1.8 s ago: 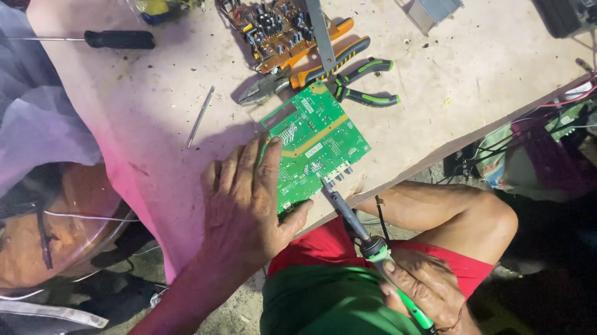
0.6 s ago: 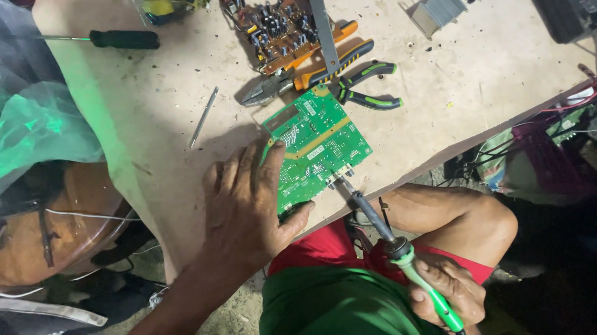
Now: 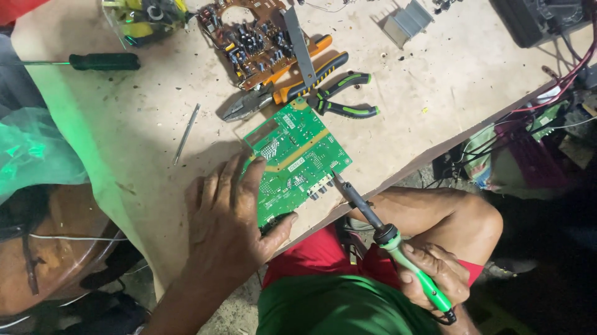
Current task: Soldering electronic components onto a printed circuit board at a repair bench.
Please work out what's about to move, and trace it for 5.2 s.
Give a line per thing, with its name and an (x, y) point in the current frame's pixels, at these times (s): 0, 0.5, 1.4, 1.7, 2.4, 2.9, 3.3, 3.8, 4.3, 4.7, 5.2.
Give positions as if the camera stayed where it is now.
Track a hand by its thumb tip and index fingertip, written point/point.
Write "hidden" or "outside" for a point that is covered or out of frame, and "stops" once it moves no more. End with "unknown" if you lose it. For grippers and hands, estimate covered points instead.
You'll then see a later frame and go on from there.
green-handled soldering iron: (389, 239) (392, 239) (389, 236) (388, 236) (400, 250) (389, 243) (382, 239) (377, 236) stops
right hand: (405, 273)/(409, 247) (410, 267)/(412, 242) (409, 271)/(407, 242) (407, 272)/(406, 242) (419, 286)/(422, 259) (398, 277)/(406, 252) (393, 274)/(397, 246) (387, 269)/(388, 244) stops

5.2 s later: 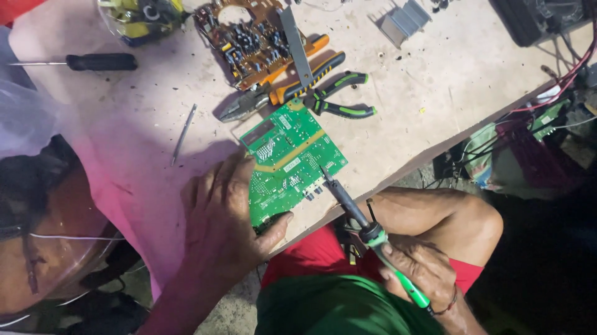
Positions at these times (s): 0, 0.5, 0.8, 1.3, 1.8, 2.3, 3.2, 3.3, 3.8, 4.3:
green-handled soldering iron: (375, 236) (398, 239) (381, 253) (368, 251) (359, 254) (358, 256) (363, 261) (377, 266) (366, 261) (370, 254)
right hand: (384, 270)/(387, 245) (405, 266)/(413, 252) (391, 288)/(395, 264) (377, 286)/(379, 260) (370, 290)/(369, 263) (368, 288)/(366, 265) (373, 297)/(373, 272) (386, 305)/(390, 276) (377, 296)/(378, 271) (389, 287)/(390, 259)

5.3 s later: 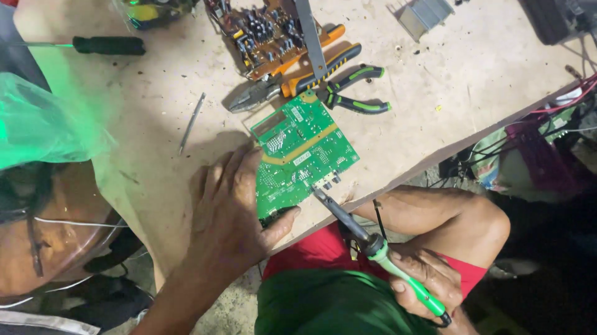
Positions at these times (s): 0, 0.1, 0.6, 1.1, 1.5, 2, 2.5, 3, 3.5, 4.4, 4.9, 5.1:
green printed circuit board: (298, 155) (299, 156) (299, 156) (300, 156) (327, 128) (340, 110) stops
green-handled soldering iron: (377, 248) (378, 250) (379, 251) (376, 249) (386, 241) (384, 220) (387, 222) (389, 220) (406, 223) (389, 223) stops
left hand: (292, 215)/(259, 151) (294, 216)/(259, 150) (291, 217)/(259, 150) (293, 215)/(261, 150) (316, 188)/(290, 117) (323, 164)/(311, 98) (322, 166)/(309, 98) (323, 166)/(306, 98) (322, 167)/(307, 99) (322, 168)/(303, 98) stops
right hand: (396, 282)/(395, 253) (396, 284)/(395, 256) (398, 286)/(398, 257) (397, 283)/(394, 257) (397, 286)/(402, 249) (388, 253)/(395, 231) (392, 253)/(398, 233) (396, 252)/(402, 229) (420, 257)/(424, 233) (395, 257)/(400, 234) stops

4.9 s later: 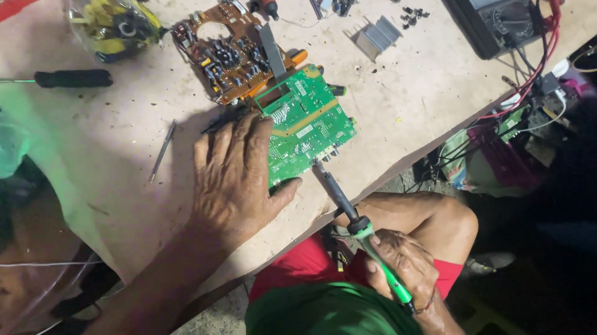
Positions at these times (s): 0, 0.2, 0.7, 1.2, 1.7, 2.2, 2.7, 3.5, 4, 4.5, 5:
green-handled soldering iron: (362, 229) (362, 228) (362, 226) (370, 230) (366, 227) (377, 216) (394, 192) (385, 199) (381, 203) (379, 206) (384, 203)
right hand: (371, 261)/(374, 238) (371, 261)/(373, 238) (373, 258)/(375, 235) (383, 261)/(383, 241) (376, 260)/(375, 237) (401, 245)/(396, 221) (426, 208)/(411, 189) (416, 213)/(403, 197) (411, 222)/(397, 201) (409, 225)/(399, 208) (415, 223)/(402, 202)

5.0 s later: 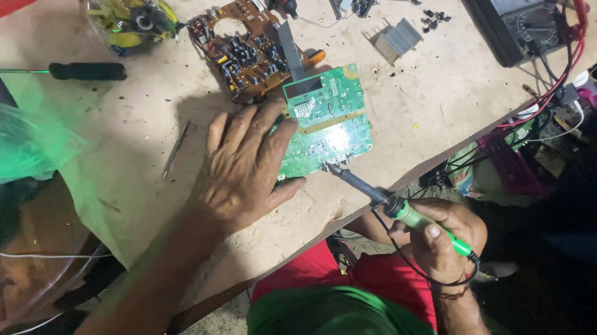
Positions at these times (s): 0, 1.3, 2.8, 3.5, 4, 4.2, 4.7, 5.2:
green printed circuit board: (317, 126) (314, 127) (319, 126) (315, 128) (314, 128) (317, 127) (336, 130) (355, 138)
green-handled soldering iron: (398, 208) (393, 210) (387, 224) (388, 223) (390, 218) (395, 212) (418, 182) (430, 172)
left hand: (300, 182)/(292, 124) (298, 180)/(285, 121) (301, 178)/(294, 130) (300, 178)/(285, 124) (298, 179)/(284, 123) (298, 177)/(286, 123) (298, 144)/(308, 135) (318, 161)/(320, 153)
right hand: (430, 230)/(416, 208) (425, 232)/(412, 213) (416, 250)/(407, 225) (415, 250)/(412, 227) (420, 242)/(407, 222) (426, 230)/(409, 214) (452, 185)/(429, 170) (464, 171)/(438, 158)

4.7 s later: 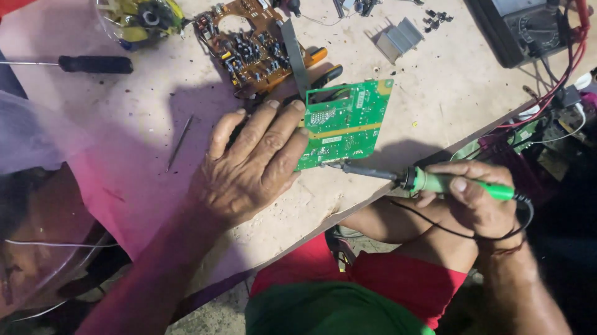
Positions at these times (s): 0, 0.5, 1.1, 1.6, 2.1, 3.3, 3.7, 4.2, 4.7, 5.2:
green printed circuit board: (336, 127) (354, 135) (361, 139) (336, 122) (313, 123) stops
green-handled soldering iron: (417, 181) (429, 170) (432, 185) (420, 224) (395, 231) (385, 220) (402, 206) (412, 190) (409, 191) (401, 203)
left hand: (298, 139)/(308, 130) (317, 157)/(319, 148) (318, 159)/(320, 156) (303, 131)/(302, 132) (300, 169)/(285, 127) (299, 173)/(284, 126) (300, 173)/(284, 125) (299, 172)/(287, 122) (295, 172)/(284, 122) (294, 173)/(282, 122)
right hand: (450, 184)/(428, 169) (461, 169)/(436, 157) (448, 207)/(419, 175) (423, 257)/(401, 210) (410, 264)/(415, 241) (408, 246)/(405, 224) (430, 229)/(414, 208) (444, 203)/(429, 184) (441, 205)/(427, 187) (426, 225)/(416, 203)

